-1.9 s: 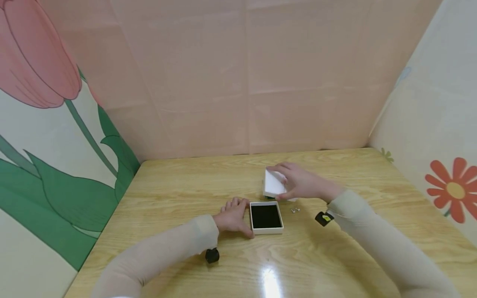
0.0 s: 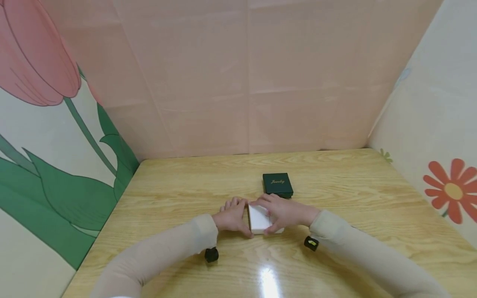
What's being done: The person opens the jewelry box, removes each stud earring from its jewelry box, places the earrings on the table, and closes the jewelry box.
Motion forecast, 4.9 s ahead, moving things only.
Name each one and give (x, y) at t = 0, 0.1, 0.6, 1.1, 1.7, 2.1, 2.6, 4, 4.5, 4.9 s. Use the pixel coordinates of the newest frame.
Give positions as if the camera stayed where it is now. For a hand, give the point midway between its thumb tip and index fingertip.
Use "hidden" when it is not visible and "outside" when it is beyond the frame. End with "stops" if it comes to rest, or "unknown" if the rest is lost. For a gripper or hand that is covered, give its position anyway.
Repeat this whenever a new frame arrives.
white jewelry box lid with flower print: (263, 218) (264, 218) (263, 219) (249, 196) (243, 185) stops
dark green jewelry box lid with gold lettering: (277, 183) (277, 183) (277, 183) (277, 183) (277, 183) (277, 183) (277, 183) (280, 184) (278, 180) (267, 199)
dark green jewelry box base with black insert: hidden hidden hidden hidden hidden hidden hidden (279, 197) (275, 194) (265, 213)
left hand: (261, 221) (261, 221) (261, 220) (247, 199) (241, 187) (240, 188) (239, 186) (283, 187) (279, 183) (269, 202)
right hand: (265, 219) (266, 220) (264, 220) (250, 197) (244, 184) (244, 186) (245, 185) (288, 186) (284, 183) (275, 201)

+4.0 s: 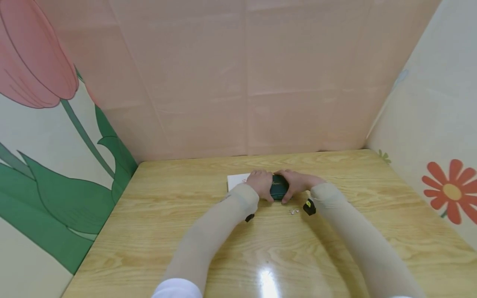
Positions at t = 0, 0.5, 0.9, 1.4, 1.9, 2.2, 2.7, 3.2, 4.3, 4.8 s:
dark green jewelry box lid with gold lettering: (278, 185) (275, 181) (264, 200) (263, 217) stops
dark green jewelry box base with black insert: (278, 199) (274, 195) (264, 215) (264, 232) (262, 234) stops
left hand: (281, 188) (278, 184) (268, 204) (267, 220) (260, 219) (259, 222) stops
right hand: (286, 188) (282, 184) (273, 203) (273, 221) (273, 222) (273, 222) (273, 222) (271, 222) (264, 228) (263, 227)

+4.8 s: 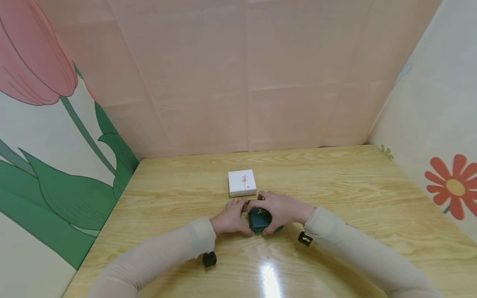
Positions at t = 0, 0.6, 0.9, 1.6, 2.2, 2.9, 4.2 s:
dark green jewelry box lid with gold lettering: (262, 215) (263, 216) (263, 215) (263, 215) (262, 214) (262, 212) (297, 164)
dark green jewelry box base with black insert: (262, 231) (262, 231) (261, 230) (261, 230) (261, 230) (262, 229) (265, 215)
right hand: (264, 224) (265, 223) (265, 223) (265, 223) (265, 222) (265, 220) (299, 163)

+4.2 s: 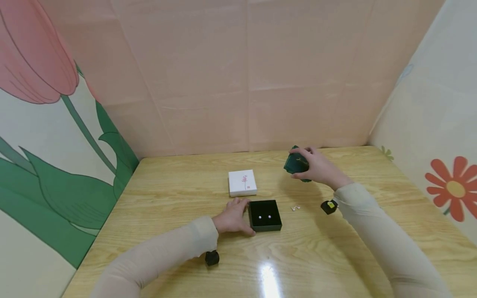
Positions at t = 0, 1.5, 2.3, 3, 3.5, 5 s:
dark green jewelry box lid with gold lettering: (297, 164) (317, 182) (321, 180) stops
right hand: (299, 164) (314, 174) (286, 181) (277, 215) stops

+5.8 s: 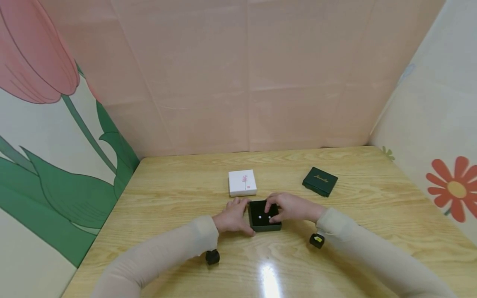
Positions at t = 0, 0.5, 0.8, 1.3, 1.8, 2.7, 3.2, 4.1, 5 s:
small stud earring: (270, 217) (269, 216) (269, 216) (269, 215) (270, 205) (291, 196) (291, 202) stops
right hand: (277, 218) (278, 218) (280, 218) (280, 216) (279, 205) (300, 197) (301, 203) (302, 204) (276, 202)

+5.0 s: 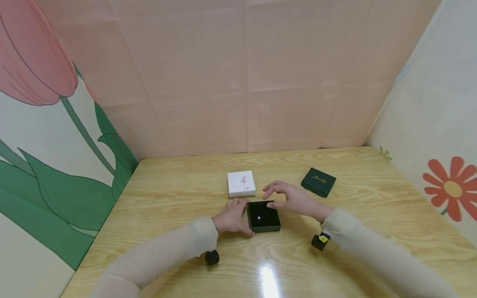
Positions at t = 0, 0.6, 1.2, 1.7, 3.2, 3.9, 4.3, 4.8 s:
small stud earring: (259, 218) (259, 218) (259, 218) (260, 216) (296, 188) (294, 203) stops
right hand: (275, 203) (267, 219) (268, 220) (269, 218) (304, 189) (304, 204) stops

